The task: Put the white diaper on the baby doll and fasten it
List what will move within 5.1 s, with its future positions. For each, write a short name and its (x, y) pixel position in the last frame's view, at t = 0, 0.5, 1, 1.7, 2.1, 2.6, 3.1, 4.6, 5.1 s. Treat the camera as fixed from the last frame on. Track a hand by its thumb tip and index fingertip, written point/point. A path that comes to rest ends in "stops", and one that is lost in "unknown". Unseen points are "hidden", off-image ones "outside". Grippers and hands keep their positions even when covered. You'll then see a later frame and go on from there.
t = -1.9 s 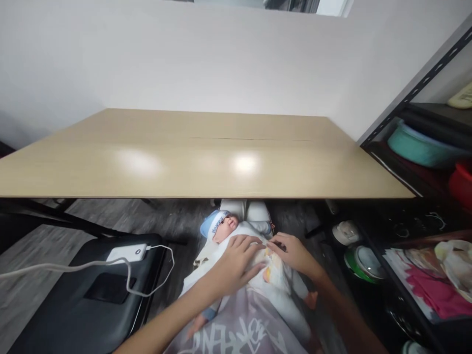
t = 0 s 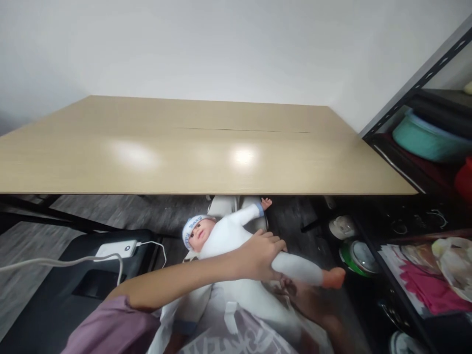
baby doll in white outfit: (243, 264) (231, 270) (228, 271) (226, 270) (225, 279) (252, 231) (248, 191) (236, 131) (237, 127)
white diaper: hidden (301, 295) (245, 209) stops
left hand: (282, 281)/(284, 255) (274, 287)/(277, 264) (271, 303)/(275, 276) (274, 313)/(285, 283) (197, 297)/(185, 293) (209, 228)/(195, 207) (219, 177)/(215, 163) (207, 128)/(201, 120) (208, 126)/(204, 120)

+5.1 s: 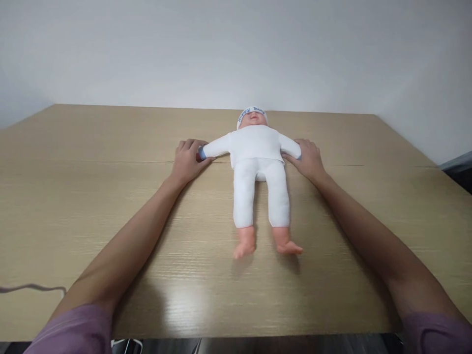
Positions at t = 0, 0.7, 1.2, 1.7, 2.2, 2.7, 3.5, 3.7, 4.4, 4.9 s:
baby doll in white outfit: (257, 157) (259, 154) (259, 154) (259, 154) (259, 154) (259, 154) (259, 154) (259, 154) (260, 153) (264, 148)
white diaper: (271, 347) (271, 347) outside outside outside outside (277, 337) (277, 329) (275, 339) (258, 234)
left hand: (214, 157)/(207, 146) (201, 189)/(199, 177) outside/(270, 352) outside/(285, 333) outside outside/(261, 348) (225, 320)/(235, 303) (242, 230)/(273, 217) (304, 221)/(309, 199) (305, 172)/(294, 142)
right hand: (283, 154)/(291, 144) (309, 228)/(304, 212) unknown

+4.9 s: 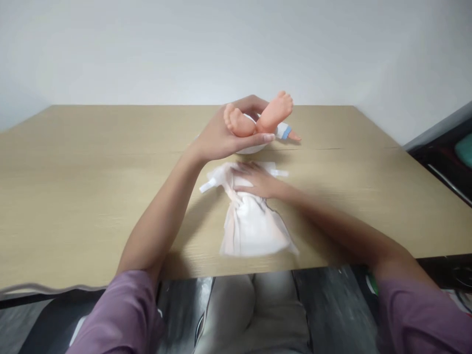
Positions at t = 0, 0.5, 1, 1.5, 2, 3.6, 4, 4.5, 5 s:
baby doll in white outfit: (251, 133) (243, 131) (249, 138) (245, 142) (245, 141) (249, 157) stops
white diaper: (251, 208) (246, 178) (247, 183) (247, 183) (247, 183) (246, 169) (249, 171) (247, 176) (249, 177)
left hand: (274, 140)/(268, 121) (272, 138)/(269, 121) (273, 182)/(274, 160) (219, 198)/(228, 188) (217, 199)/(231, 192) (236, 146)/(236, 152) (229, 142)/(240, 134) (275, 167)/(270, 157) (274, 170)/(271, 156)
right hand: (234, 189)/(230, 170) (241, 154)/(241, 152) (263, 179)/(274, 148) (283, 188)/(268, 190) (282, 187)/(268, 190) (259, 143)/(258, 152) (285, 153)/(281, 164) (279, 172)/(288, 173) (275, 157)/(280, 165)

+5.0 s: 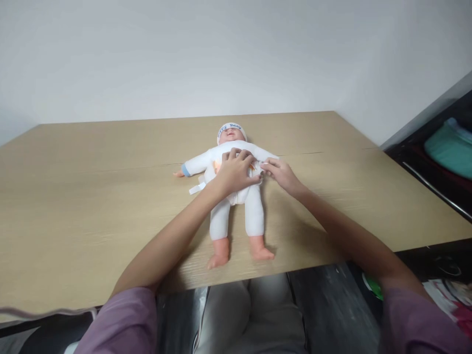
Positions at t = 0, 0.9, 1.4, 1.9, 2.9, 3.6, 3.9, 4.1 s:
left hand: (260, 177)/(257, 164) (203, 184)/(196, 184) (207, 167)/(203, 178) (217, 165)/(213, 165) (237, 202)/(225, 202) (232, 200)/(227, 204) (232, 200)/(222, 197) (230, 198)/(218, 190)
right hand: (260, 165)/(266, 173) (226, 176)/(222, 171) (212, 181)/(210, 163) (220, 165)/(214, 156) (244, 203)/(244, 202) (242, 209)/(242, 201) (246, 197)/(255, 188) (248, 195)/(256, 192)

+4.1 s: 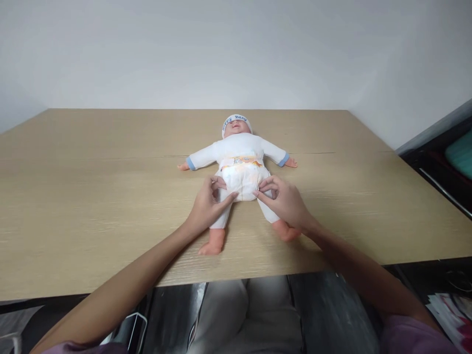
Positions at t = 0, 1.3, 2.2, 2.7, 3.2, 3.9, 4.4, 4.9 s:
baby doll in white outfit: (240, 160) (240, 160) (241, 162) (242, 164) (292, 217) outside outside outside
white diaper: (242, 178) (242, 178) (245, 180) (250, 183) (320, 240) outside outside outside
left hand: (235, 194)/(223, 185) (233, 186)/(231, 191) (214, 161)/(205, 148) (217, 160)/(207, 153) (229, 230)/(209, 216) outside outside outside
right hand: (254, 192)/(262, 190) (254, 190)/(258, 191) (266, 156)/(271, 142) (265, 155)/(269, 149) (292, 180)/(289, 167) (278, 337)/(265, 316) outside outside/(288, 343)

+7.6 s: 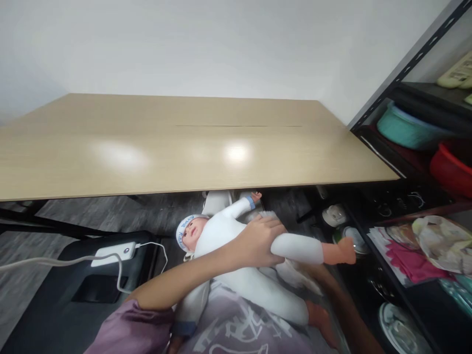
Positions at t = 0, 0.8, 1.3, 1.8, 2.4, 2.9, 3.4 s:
baby doll in white outfit: (236, 258) (236, 260) (233, 263) (239, 273) (241, 197) (240, 188) (235, 154)
left hand: (283, 259)/(281, 245) (278, 283)/(281, 264) (278, 283)/(286, 268) (189, 294)/(170, 273) (206, 187)/(200, 173) (200, 174)/(192, 171) (203, 145)/(195, 145)

